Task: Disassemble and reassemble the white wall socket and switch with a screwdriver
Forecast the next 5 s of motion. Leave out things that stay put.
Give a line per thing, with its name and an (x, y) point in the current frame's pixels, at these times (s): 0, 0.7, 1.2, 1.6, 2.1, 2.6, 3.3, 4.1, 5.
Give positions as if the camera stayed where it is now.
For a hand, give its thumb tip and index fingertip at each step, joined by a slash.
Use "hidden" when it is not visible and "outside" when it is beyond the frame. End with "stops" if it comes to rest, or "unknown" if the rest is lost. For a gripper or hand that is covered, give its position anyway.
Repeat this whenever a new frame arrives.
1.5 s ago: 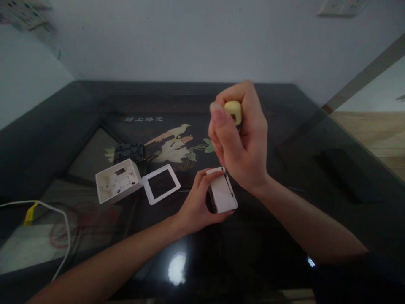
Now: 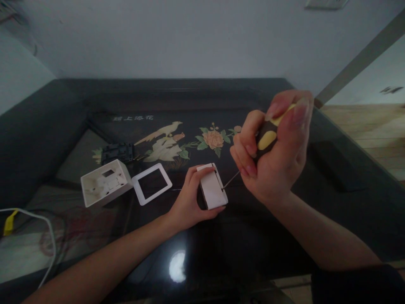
yellow and black screwdriver: (264, 142) (213, 147) (240, 148) (233, 161) (244, 163) (244, 163) (244, 163) (244, 163) (241, 156)
white wall socket with back box: (211, 187) (212, 192) (211, 188) (208, 190) (209, 195) (206, 197) (208, 185) (201, 195) (205, 205)
white square faceplate frame: (221, 183) (225, 192) (221, 185) (220, 187) (222, 191) (232, 182) (252, 183) (237, 184) (232, 174)
left hand: (221, 206)/(215, 169) (222, 206)/(215, 176) (222, 206)/(214, 169) (218, 207)/(210, 166) (218, 215)/(202, 170) (220, 222)/(200, 170) (211, 201)/(195, 163) (199, 212)/(198, 177) (206, 229)/(212, 186)

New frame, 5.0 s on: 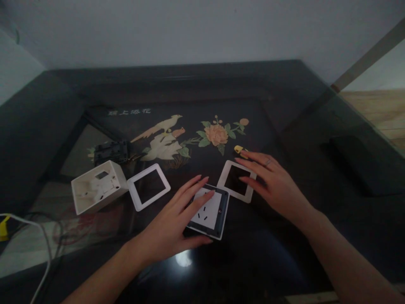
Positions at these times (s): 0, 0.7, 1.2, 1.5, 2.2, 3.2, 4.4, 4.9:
yellow and black screwdriver: (249, 156) (293, 138) (279, 173) (278, 178) (242, 184) (236, 172) (235, 170) (237, 168)
white wall socket with back box: (207, 212) (204, 206) (210, 198) stops
left hand: (208, 238)/(215, 191) (207, 227)/(205, 181) (207, 230)/(203, 178) (207, 228)/(205, 181) (211, 214)/(206, 175) stops
right hand: (242, 177)/(233, 159) (281, 152)/(304, 117) (263, 182)/(297, 148) (261, 190)/(297, 156) (214, 175)/(226, 168) (237, 170)/(216, 154) (227, 168)/(216, 152) (226, 166)/(211, 149)

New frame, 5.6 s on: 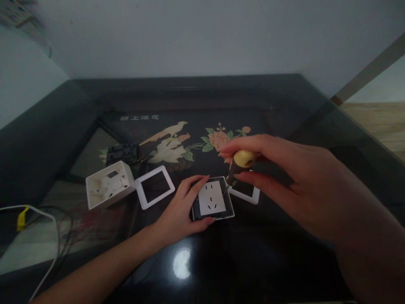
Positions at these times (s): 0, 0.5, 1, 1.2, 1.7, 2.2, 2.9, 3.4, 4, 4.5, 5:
right hand: (239, 168)/(217, 150) (240, 170)/(215, 147) (241, 162)/(219, 143) (230, 176)/(216, 154) (229, 172)/(214, 155) (235, 173)/(213, 155) (228, 166)/(216, 149) (235, 165)/(218, 149) (241, 169)/(217, 149) (239, 172)/(217, 153) (226, 182)/(218, 157)

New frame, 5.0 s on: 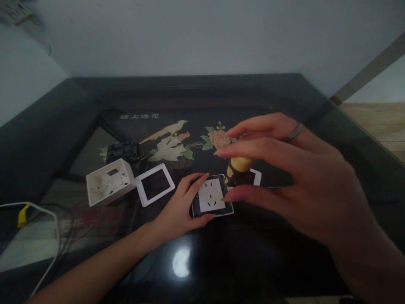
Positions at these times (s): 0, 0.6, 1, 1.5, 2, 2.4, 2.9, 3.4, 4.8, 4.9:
yellow and black screwdriver: (237, 171) (234, 160) (236, 161) (236, 160) (238, 161) (237, 161) (239, 164) (238, 165) (234, 164) (238, 162)
right hand: (225, 177)/(217, 153) (233, 161)/(216, 139) (231, 161)/(218, 144) (240, 163)/(215, 145) (237, 164)/(215, 142) (239, 165)/(213, 140) (238, 169)/(212, 146) (233, 172)/(214, 153) (231, 167)/(215, 148) (240, 165)/(214, 140)

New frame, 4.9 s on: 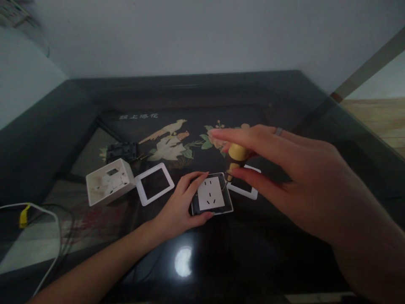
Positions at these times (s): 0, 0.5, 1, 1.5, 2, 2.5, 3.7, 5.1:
yellow and black screwdriver: (235, 160) (235, 161) (233, 164) (233, 162) (231, 157) (213, 161) (179, 160) (180, 160)
left hand: (211, 213)/(209, 175) (210, 213)/(209, 175) (210, 213)/(209, 175) (210, 213)/(209, 174) (212, 215)/(210, 175) (197, 182)/(204, 150) (186, 158)/(191, 148) (186, 159)/(196, 147)
right hand: (238, 163)/(211, 138) (235, 165)/(206, 143) (234, 169)/(206, 146) (232, 168)/(205, 147) (229, 165)/(212, 135) (210, 179)/(223, 134) (213, 212)/(208, 184) (213, 212)/(206, 184)

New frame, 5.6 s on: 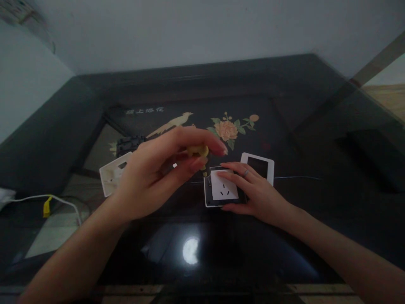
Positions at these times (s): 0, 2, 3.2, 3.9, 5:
yellow and black screwdriver: (200, 156) (192, 158) (205, 148) (199, 156) (196, 159)
left hand: (200, 160)/(227, 139) (209, 165)/(212, 140) (206, 162)/(228, 122) (212, 169)/(221, 133) (217, 169)/(219, 145)

